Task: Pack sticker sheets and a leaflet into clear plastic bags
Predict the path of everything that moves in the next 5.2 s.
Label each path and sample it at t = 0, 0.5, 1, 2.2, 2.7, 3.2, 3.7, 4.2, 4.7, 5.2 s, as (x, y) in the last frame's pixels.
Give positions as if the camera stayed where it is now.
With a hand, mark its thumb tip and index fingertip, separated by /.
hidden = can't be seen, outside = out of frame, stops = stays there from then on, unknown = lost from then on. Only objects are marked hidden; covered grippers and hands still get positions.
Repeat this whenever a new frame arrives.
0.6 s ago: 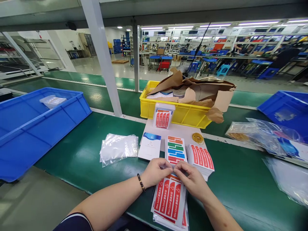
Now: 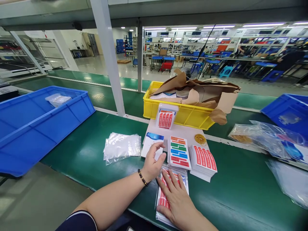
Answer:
bundle of sticker sheets and leaflet: (171, 196) (173, 202) stops
clear plastic bag: (171, 194) (173, 202) stops
clear plastic bag: (123, 147) (123, 147) (126, 145) (170, 190) (167, 184) (176, 191) (170, 199) (170, 195) (179, 199) (180, 199)
white and blue leaflet: (152, 143) (152, 143) (152, 143) (152, 143) (152, 143) (152, 143) (152, 145) (171, 163) (177, 178) (176, 174)
multicolour sticker sheet: (179, 152) (179, 152) (179, 152) (179, 152) (179, 152) (179, 152) (179, 152) (179, 152) (179, 145) (195, 142)
left hand: (165, 153)/(164, 144) (151, 148)/(154, 150) (127, 148)/(126, 150) (173, 169)/(169, 175) (170, 157)/(170, 162) (174, 177)/(172, 179) (178, 205)/(175, 203) (168, 158)/(178, 158) (177, 175)/(181, 173) (173, 163)/(179, 168)
right hand: (159, 210)/(157, 179) (166, 198)/(162, 174) (175, 171)/(171, 168) (177, 168)/(178, 177) (178, 170)/(171, 168) (188, 168)/(183, 171) (157, 155)/(153, 152) (187, 173)/(180, 165) (184, 142)/(184, 140) (208, 137)/(204, 140)

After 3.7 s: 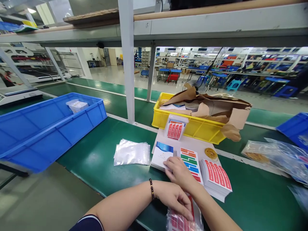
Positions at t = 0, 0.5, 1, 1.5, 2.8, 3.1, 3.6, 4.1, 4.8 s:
clear plastic bag: (184, 215) (184, 211) (194, 217) (194, 217) (206, 221) (206, 221) (206, 222) (205, 219) (195, 216)
white and blue leaflet: (162, 155) (184, 176) (190, 193) (188, 189) (202, 201) (201, 201) (202, 202) (200, 197) (211, 184)
multicolour sticker sheet: (191, 164) (191, 164) (189, 158) (206, 157) (187, 190) (186, 190) (186, 190) (186, 186) (190, 170)
red sticker sheet: (218, 175) (218, 175) (218, 175) (218, 175) (217, 175) (216, 175) (217, 175) (217, 169) (186, 185)
left hand: (194, 222)/(188, 221) (181, 171)/(190, 172) (190, 190)/(193, 188) (184, 177)/(190, 183) (188, 181)/(191, 183) (188, 180)/(192, 184) (188, 181)/(192, 183) (185, 176)/(189, 179) (188, 179)/(193, 179)
right hand: (167, 167)/(163, 163) (201, 189)/(193, 179) (195, 156)/(194, 153) (221, 152)/(216, 155) (215, 185)/(220, 184) (214, 183)/(220, 184) (214, 183)/(219, 183) (224, 183)/(216, 172) (192, 202)/(187, 192)

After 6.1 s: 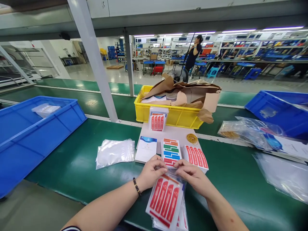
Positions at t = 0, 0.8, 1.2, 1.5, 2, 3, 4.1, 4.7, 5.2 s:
clear plastic bag: (166, 196) (167, 195) (167, 196) (168, 199) (167, 198) (170, 207) stops
red sticker sheet: (165, 200) (167, 197) (167, 199) (168, 202) (166, 200) (169, 207) stops
clear plastic bag: (116, 153) (116, 153) (116, 153) (116, 153) (116, 153) (140, 159) (160, 187) (158, 191) (168, 206)
left hand: (168, 170)/(168, 171) (168, 169)/(167, 171) (170, 174)/(170, 167) (153, 153)/(158, 152) (158, 158)/(163, 157) (140, 159)/(138, 163) (166, 172)/(163, 180) (165, 169)/(168, 165) (169, 197)/(167, 198)
right hand: (177, 172)/(175, 177) (173, 170)/(175, 174) (172, 170)/(171, 170) (160, 193)/(157, 173) (152, 216)/(150, 179) (169, 178)/(164, 177) (170, 170)/(172, 178) (171, 174)/(167, 179) (169, 165)/(166, 170)

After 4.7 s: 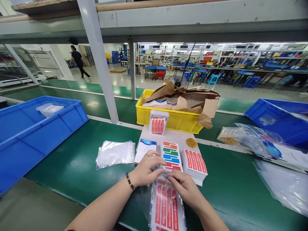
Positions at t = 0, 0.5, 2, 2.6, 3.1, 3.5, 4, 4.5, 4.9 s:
clear plastic bag: (156, 192) (166, 208) (177, 205) (181, 206) (190, 207) (192, 208) (194, 207) stops
white and blue leaflet: (146, 150) (146, 150) (168, 185) (156, 180) (159, 164) stops
multicolour sticker sheet: (171, 156) (171, 156) (171, 152) (170, 176) (168, 180) stops
left hand: (164, 171)/(167, 167) (167, 199)/(165, 201) (168, 185)/(175, 179) (161, 160)/(174, 166) (166, 171)/(172, 173) stops
right hand: (170, 177)/(166, 182) (168, 167)/(165, 173) (179, 146)/(179, 146) (183, 158)/(179, 159) (196, 172)/(192, 163) (197, 168)/(193, 165) (199, 173)/(194, 171) (202, 163)/(206, 163) (189, 165)/(194, 162)

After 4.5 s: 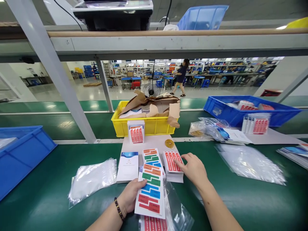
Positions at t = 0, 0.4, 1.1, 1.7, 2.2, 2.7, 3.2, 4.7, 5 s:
clear plastic bag: (173, 209) (173, 208) (174, 209) (172, 206) (155, 213) (155, 217) (150, 213) (153, 210) (154, 211)
white and blue leaflet: (141, 171) (141, 171) (141, 172) (139, 170) (149, 162) (160, 153) (170, 145) hidden hidden
multicolour sticker sheet: (150, 189) (150, 189) (150, 189) (150, 185) (147, 200) (151, 209) (166, 143) hidden hidden
red sticker sheet: (173, 162) (171, 160) (175, 161) (173, 161) (140, 178) (137, 189) (153, 160) (138, 206) (138, 208)
left hand: (148, 180)/(153, 181) (148, 180)/(153, 180) (148, 180)/(153, 180) (147, 179)/(151, 177) (143, 171)/(152, 171) (149, 181)/(153, 177) (148, 189)/(151, 192) (150, 181)/(149, 177) (148, 181)/(147, 184)
right hand: (177, 160)/(180, 159) (168, 165)/(171, 161) (174, 172)/(175, 168) (181, 164)/(173, 158) (153, 192)/(149, 193) (159, 172)/(155, 161) (173, 157)/(172, 155) (157, 183)/(154, 180) (155, 181)/(156, 182)

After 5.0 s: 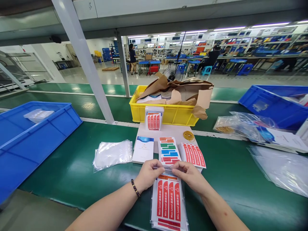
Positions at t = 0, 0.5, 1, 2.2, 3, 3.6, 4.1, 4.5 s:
clear plastic bag: (169, 197) (168, 200) (165, 198) outside (176, 206) (162, 121) (155, 121) (156, 121)
red sticker sheet: (168, 200) (168, 203) (165, 201) outside (176, 210) (162, 122) (155, 123) (156, 123)
stack of bagged sticker sets: (170, 207) (170, 207) (170, 207) outside (175, 196) (161, 118) (155, 120) (156, 119)
left hand: (165, 168)/(163, 171) (168, 172)/(167, 172) (153, 155)/(156, 151) outside (167, 196)/(162, 172) (155, 114)/(157, 111) unknown
right hand: (172, 170)/(173, 172) (170, 170)/(170, 175) (155, 213)/(153, 181) (163, 221)/(163, 198) (190, 204)/(198, 179) (165, 124)/(164, 122) (159, 122)/(162, 117) (161, 119)/(165, 110)

